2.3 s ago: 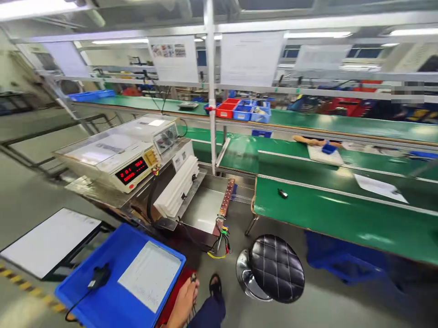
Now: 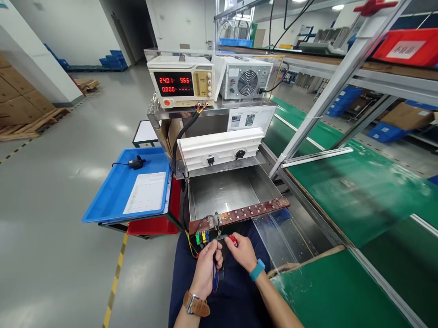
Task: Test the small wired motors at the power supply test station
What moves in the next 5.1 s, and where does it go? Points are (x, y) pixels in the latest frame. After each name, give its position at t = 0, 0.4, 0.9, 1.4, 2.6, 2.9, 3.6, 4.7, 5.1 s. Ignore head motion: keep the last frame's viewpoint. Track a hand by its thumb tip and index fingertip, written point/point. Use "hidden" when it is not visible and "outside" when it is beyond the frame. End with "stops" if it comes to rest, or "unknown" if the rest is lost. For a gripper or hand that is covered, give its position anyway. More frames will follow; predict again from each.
small red hand tool: (233, 241) (241, 233) (240, 226) (233, 224) (234, 224) (235, 225) (235, 223) (235, 223) (242, 219)
small motor with blue and purple wires: (219, 240) (228, 229) (228, 227) (223, 223) stops
left hand: (218, 240)/(220, 248) (229, 231)/(230, 241) (231, 226)/(231, 236) (224, 228)/(221, 231) (222, 228)/(222, 231) (223, 229)/(223, 230) (221, 228)/(222, 231) (221, 228)/(222, 230) (225, 221)/(228, 224)
right hand: (226, 236)/(235, 246) (233, 230)/(231, 230) (233, 223)/(234, 230) (228, 223)/(235, 229) (231, 225)/(238, 229) (231, 225)/(238, 229) (233, 224)/(239, 227) (232, 224)/(237, 228) (233, 216)/(240, 224)

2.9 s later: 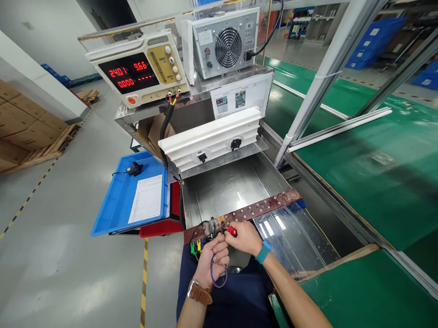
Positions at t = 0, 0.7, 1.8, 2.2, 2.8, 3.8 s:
small red hand tool: (232, 231) (232, 229) (233, 229) (240, 223) (237, 227) (233, 233)
left hand: (220, 236)/(218, 240) (218, 235)/(217, 241) (218, 234)/(217, 240) (220, 227)/(223, 231) (220, 219)/(231, 224) (226, 222)/(235, 232)
right hand: (228, 231)/(236, 235) (230, 230)/(237, 234) (229, 229)/(236, 234) (230, 222)/(238, 229) (239, 224)/(224, 215) (232, 228)/(222, 219)

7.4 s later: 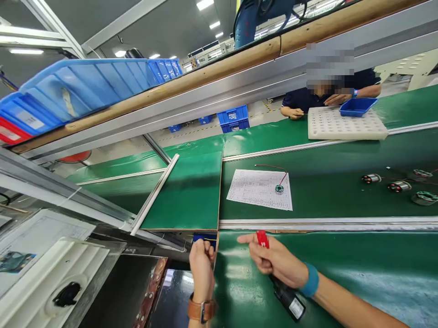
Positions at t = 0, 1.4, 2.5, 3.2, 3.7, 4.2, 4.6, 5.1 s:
small red hand tool: (263, 240) (284, 175) (287, 171) (299, 164) (346, 156) outside (305, 204) (383, 260)
printed paper form: (259, 189) (248, 185) (246, 184) (246, 195) (313, 217) (422, 303) outside outside
green circuit-board motor with red wire: (279, 189) (282, 173) (286, 168) (298, 160) (340, 150) (437, 268) outside outside
small silver cylindrical motor: (399, 186) (399, 186) (399, 186) (399, 186) (399, 186) (399, 186) (304, 191) (332, 200)
left hand: (206, 237)/(204, 252) (233, 172)/(222, 173) (245, 176)/(240, 178) (247, 185)/(242, 190) (356, 244)/(332, 244) (403, 282)/(390, 272) (294, 196)/(293, 187) (317, 206)/(313, 200)
right hand: (248, 246)/(240, 244) (276, 174)/(280, 178) (279, 169)/(284, 174) (289, 161)/(296, 169) (326, 155)/(328, 159) (417, 262)/outside (299, 204)/(304, 197) (364, 253)/(369, 258)

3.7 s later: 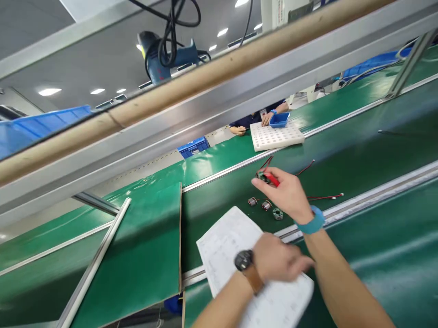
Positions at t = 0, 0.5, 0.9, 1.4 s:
small red hand tool: (272, 179) (378, 263) (264, 223) (333, 268)
printed paper form: (250, 269) outside outside outside
green circuit-board motor with red wire: (263, 177) (369, 258) (376, 259) (376, 259)
small silver cylindrical motor: (266, 205) (266, 205) (255, 211) (268, 222)
left hand: (308, 262)/(293, 266) (352, 289)/(342, 279) (255, 216)/(253, 206) (271, 227)/(268, 219)
right hand: (255, 181)/(261, 182) (356, 256)/(370, 244) (259, 226)/(262, 215) (318, 266)/(324, 268)

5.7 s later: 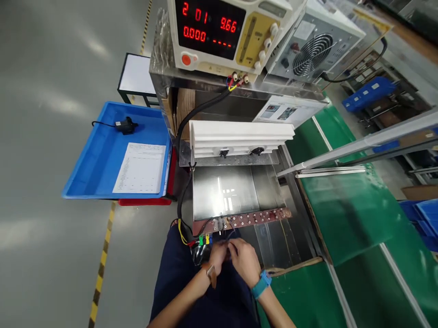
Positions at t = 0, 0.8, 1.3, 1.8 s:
left hand: (232, 236)/(231, 245) (208, 258)/(209, 257) (203, 244)/(204, 244) (206, 242)/(207, 246)
right hand: (231, 244)/(227, 245) (209, 263)/(209, 262) (210, 237)/(210, 241) (209, 237)/(209, 240)

